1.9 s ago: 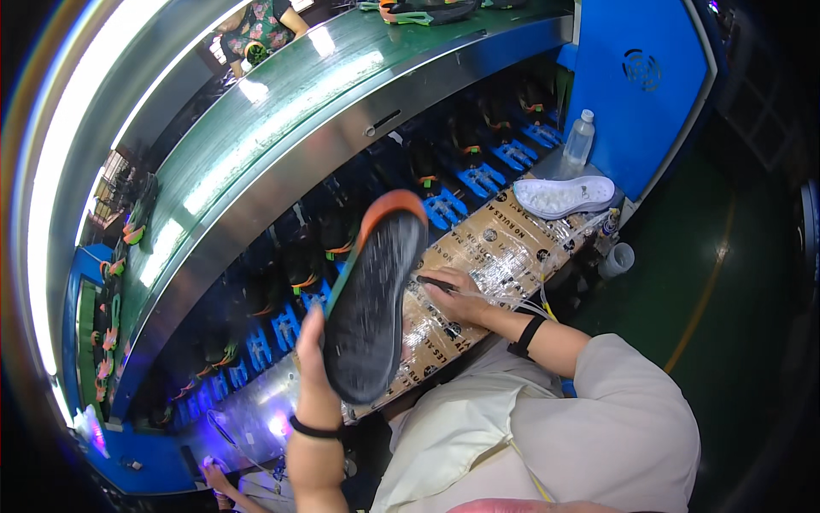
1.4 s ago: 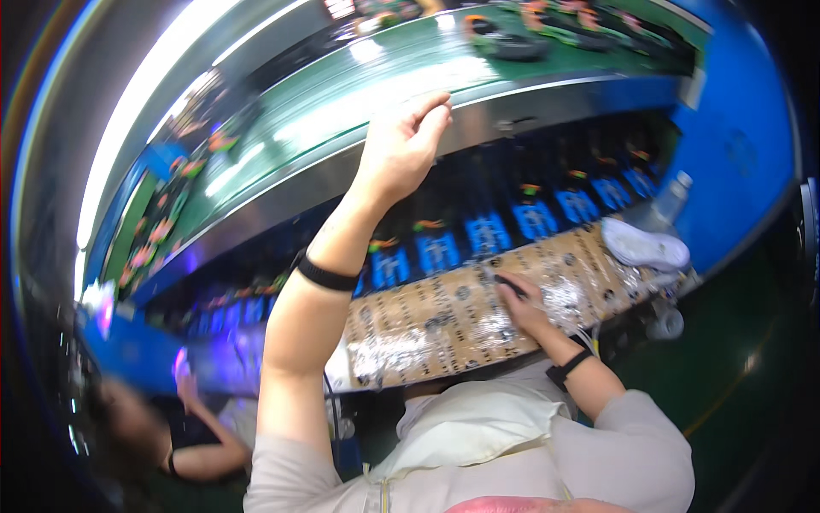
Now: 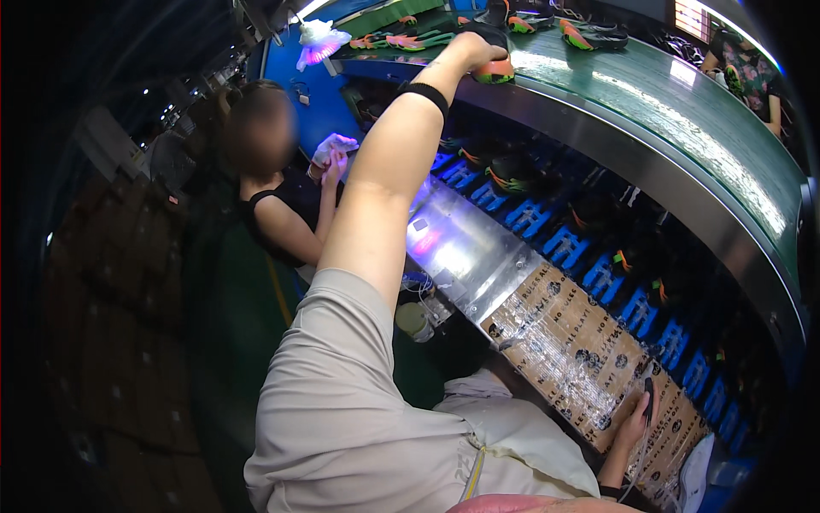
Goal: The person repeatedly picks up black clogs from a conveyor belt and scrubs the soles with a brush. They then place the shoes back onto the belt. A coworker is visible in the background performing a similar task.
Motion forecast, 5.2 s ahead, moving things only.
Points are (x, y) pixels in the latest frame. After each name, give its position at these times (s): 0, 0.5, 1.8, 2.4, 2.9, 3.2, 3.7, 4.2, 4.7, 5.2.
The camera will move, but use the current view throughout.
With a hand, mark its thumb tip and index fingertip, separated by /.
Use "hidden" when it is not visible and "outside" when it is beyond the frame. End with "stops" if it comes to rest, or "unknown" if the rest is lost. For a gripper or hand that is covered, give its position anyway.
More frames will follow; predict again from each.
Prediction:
black shoe sole with orange and green trim: (489, 51) (555, 211) (582, 352) (580, 351) (581, 308) (576, 282) (606, 262) (650, 305) (629, 310) (536, 337)
black brush with clear feed tube: (648, 396) (653, 401) (632, 355) (606, 366) (574, 383) (570, 391) (598, 375) (616, 361) (599, 381) (638, 371)
left hand: (504, 52)/(477, 53) (555, 196)/(569, 200) (572, 301)/(606, 315) (569, 301)/(605, 315) (557, 264)/(612, 292) (545, 232)/(612, 263) (565, 209)/(646, 258) (666, 247)/(680, 275) (672, 273)/(653, 299) (529, 305)/(549, 341)
right hand: (647, 395)/(653, 385) (648, 396)/(651, 387) (625, 357)/(627, 345) (603, 370)/(607, 351) (567, 386)/(571, 369) (562, 398)/(566, 377) (585, 382)/(590, 365) (597, 378)/(599, 357) (590, 392)/(589, 369) (635, 373)/(634, 364)

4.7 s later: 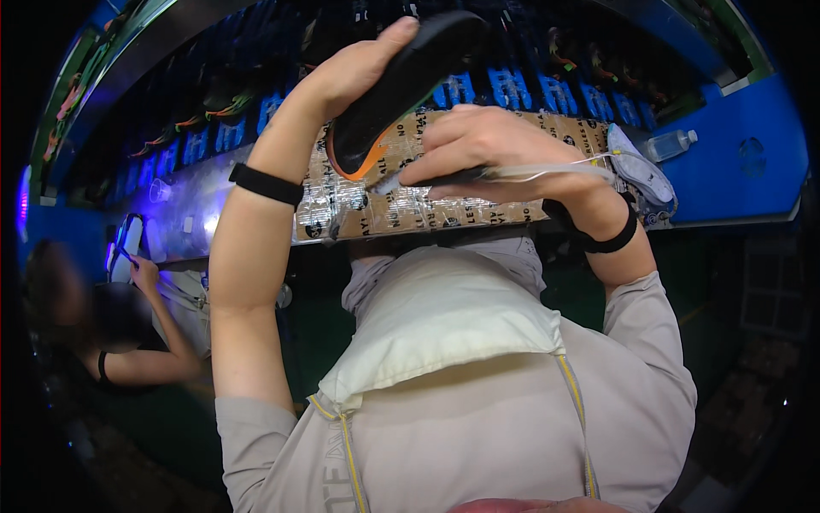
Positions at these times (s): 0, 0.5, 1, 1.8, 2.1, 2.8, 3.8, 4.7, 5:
black shoe sole with orange and green trim: (400, 90) (348, 201) (385, 170) (356, 167) (350, 158) (296, 111) (381, 91) (401, 134) (397, 157)
black brush with clear feed tube: (433, 177) (471, 131) (419, 124) (411, 111) (407, 141) (404, 198) (468, 188) (456, 155) (477, 98)
left hand: (411, 18)/(419, 61) (316, 183)/(368, 189) (360, 168)/(394, 146) (337, 155)/(378, 126) (329, 150)/(386, 121) (282, 125)/(355, 91) (367, 54)/(437, 74) (374, 108)/(414, 114) (373, 139)/(428, 142)
right hand: (436, 195)/(408, 178) (470, 135)/(460, 128) (405, 123)/(406, 108) (400, 127)/(393, 106) (394, 158)/(382, 139) (406, 218)/(385, 202) (453, 219)/(430, 198) (453, 172)/(439, 152) (468, 107)/(463, 88)

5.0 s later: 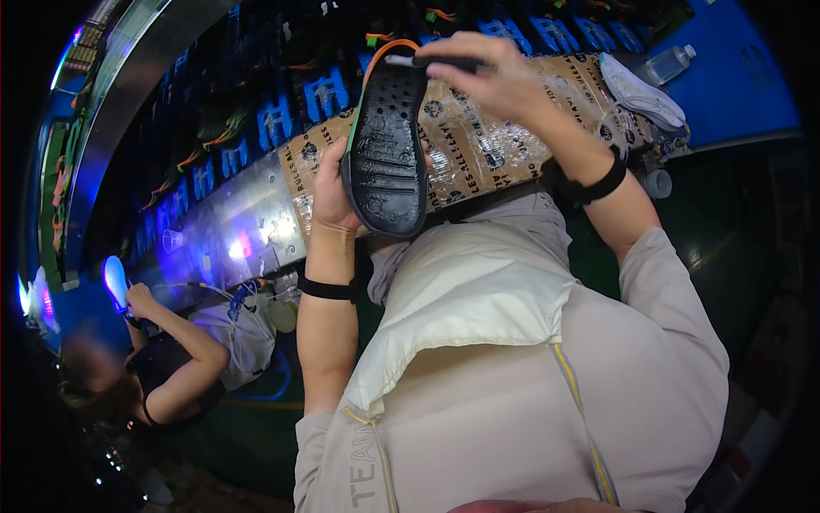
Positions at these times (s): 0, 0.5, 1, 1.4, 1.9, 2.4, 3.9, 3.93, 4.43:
black shoe sole with orange and green trim: (388, 141) (373, 128) (358, 126) (332, 154) outside outside outside outside hidden
black shoe sole with orange and green trim: hidden hidden hidden hidden hidden hidden (96, 149) (105, 148) (373, 151)
black brush with clear feed tube: (438, 62) (438, 108) (460, 113) (479, 91) (483, 105) (493, 106) (492, 96) (493, 95) (444, 109)
left hand: (347, 134)/(404, 121) (325, 137)/(371, 114) (332, 137)/(347, 108) (300, 163)/(343, 130) unknown
right hand: (431, 74)/(420, 56) (434, 115)/(421, 109) (445, 123)/(440, 116) (472, 95)/(467, 80) (476, 111)/(474, 96) (488, 109)/(484, 97) (481, 100)/(476, 92) (480, 99)/(476, 91) (438, 112)/(428, 105)

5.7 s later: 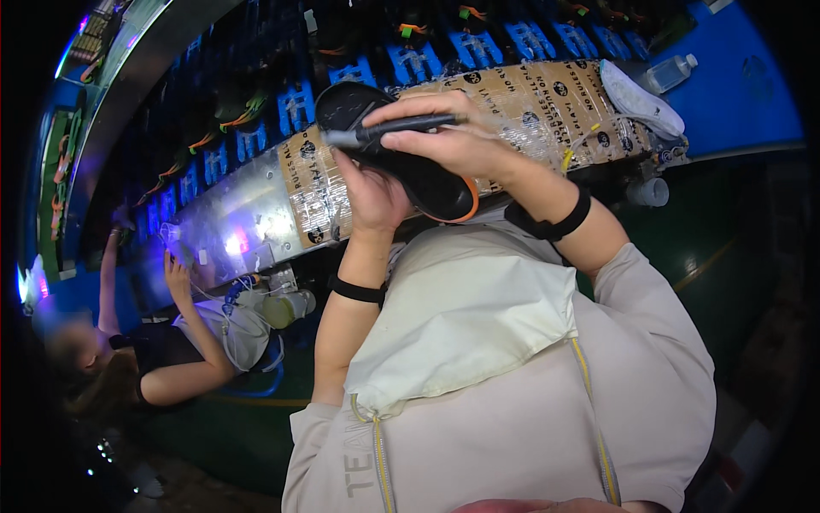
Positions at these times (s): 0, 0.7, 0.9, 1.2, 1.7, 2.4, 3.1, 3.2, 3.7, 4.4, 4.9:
black shoe sole with orange and green trim: (397, 154) (351, 143) (320, 136) (289, 128) (313, 70) (388, 71) (369, 171) (376, 161) (364, 140) (368, 147) (350, 136)
black brush with clear feed tube: (395, 127) (411, 137) (405, 186) (413, 193) (422, 161) (428, 154) (423, 116) (410, 101) (416, 186) (371, 133) (377, 122)
left hand: (331, 146)/(375, 112) (283, 143)/(325, 100) (253, 147)/(326, 90) (216, 147)/(291, 74) (215, 70)/(337, 19) outside/(398, 43) (337, 183)/(384, 163) (342, 176)/(393, 151) (339, 157)/(376, 129) (328, 160)/(368, 122) (310, 154)/(354, 116)
right hand: (389, 138)/(374, 121) (405, 171)/(388, 157) (405, 188)/(385, 174) (414, 203)/(388, 188) (417, 179)/(395, 162) (429, 176)/(396, 161) (412, 123)/(405, 115) (395, 110)/(393, 103) (413, 201)/(408, 190) (368, 144)/(351, 130) (370, 155)/(355, 134)

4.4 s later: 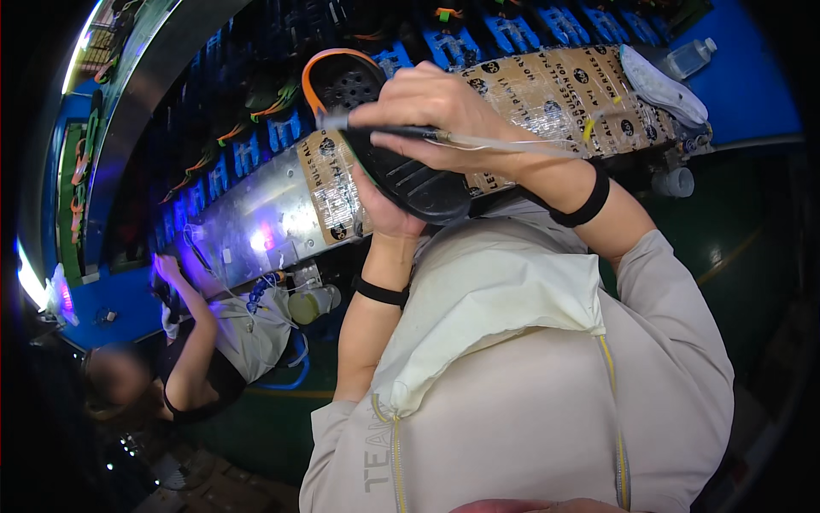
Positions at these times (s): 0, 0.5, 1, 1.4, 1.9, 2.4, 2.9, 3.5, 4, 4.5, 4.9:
black shoe sole with orange and green trim: (387, 141) (368, 130) (321, 123) (290, 107) (306, 87) (392, 80) (401, 86) (386, 115) (385, 110) (406, 132) outside
black brush with clear feed tube: (387, 128) (392, 117) (406, 168) (418, 184) (435, 159) (468, 164) (458, 140) (446, 173) (476, 89) (521, 86) (509, 106)
left hand: (347, 156)/(385, 116) (328, 151)/(370, 111) (285, 153)/(329, 103) (249, 155)/(310, 80) (238, 124)/(335, 56) (339, 55)/(389, 46) (344, 68)/(399, 61) (344, 121)/(390, 101) (358, 129)/(385, 105) (361, 124)/(428, 112) unknown
right hand: (384, 140)/(366, 126) (387, 151)/(370, 130) (408, 191)/(377, 179) (418, 211)/(392, 194) (437, 191)/(405, 166) (463, 190)/(432, 178) (462, 170)/(432, 146) (447, 186)/(417, 169) (465, 98)/(458, 91) (514, 88)/(509, 77) (504, 112)/(503, 97)

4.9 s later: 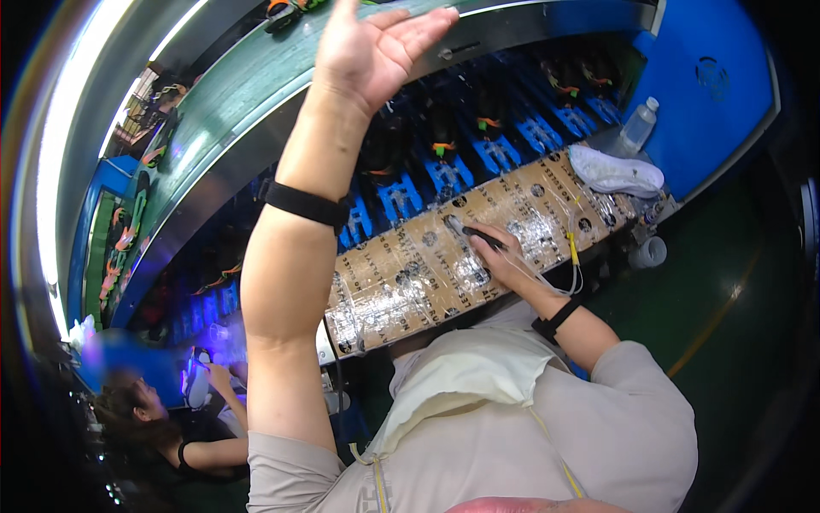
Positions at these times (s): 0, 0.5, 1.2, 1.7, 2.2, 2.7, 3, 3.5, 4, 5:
black shoe sole with orange and green trim: (414, 135) outside hidden hidden hidden hidden hidden hidden hidden hidden
black shoe sole with orange and green trim: hidden hidden (129, 222) (208, 245) (381, 286) (397, 285) (378, 277) (390, 286) (354, 275) (294, 239)
black brush with clear feed tube: (478, 235) (484, 236) (484, 237) (462, 217) (394, 243) (382, 250) (414, 290) (381, 262) (384, 306) (386, 280)
left hand: outside/(410, 11) (168, 175)/(156, 169) (115, 207)/(125, 220) (202, 241)/(207, 234) (330, 283)/(364, 251) (349, 277)/(380, 248) (333, 271)/(369, 247) (342, 275)/(375, 246) (310, 278)/(341, 244) (231, 252)/(311, 199)
right hand: (474, 241)/(472, 228) (483, 242)/(479, 230) (481, 242)/(479, 231) (458, 219)/(451, 213) (384, 251)/(375, 244) (370, 258)/(368, 249) (417, 300)/(407, 289) (382, 274)/(367, 263) (384, 309)/(371, 299) (386, 303)/(369, 291)

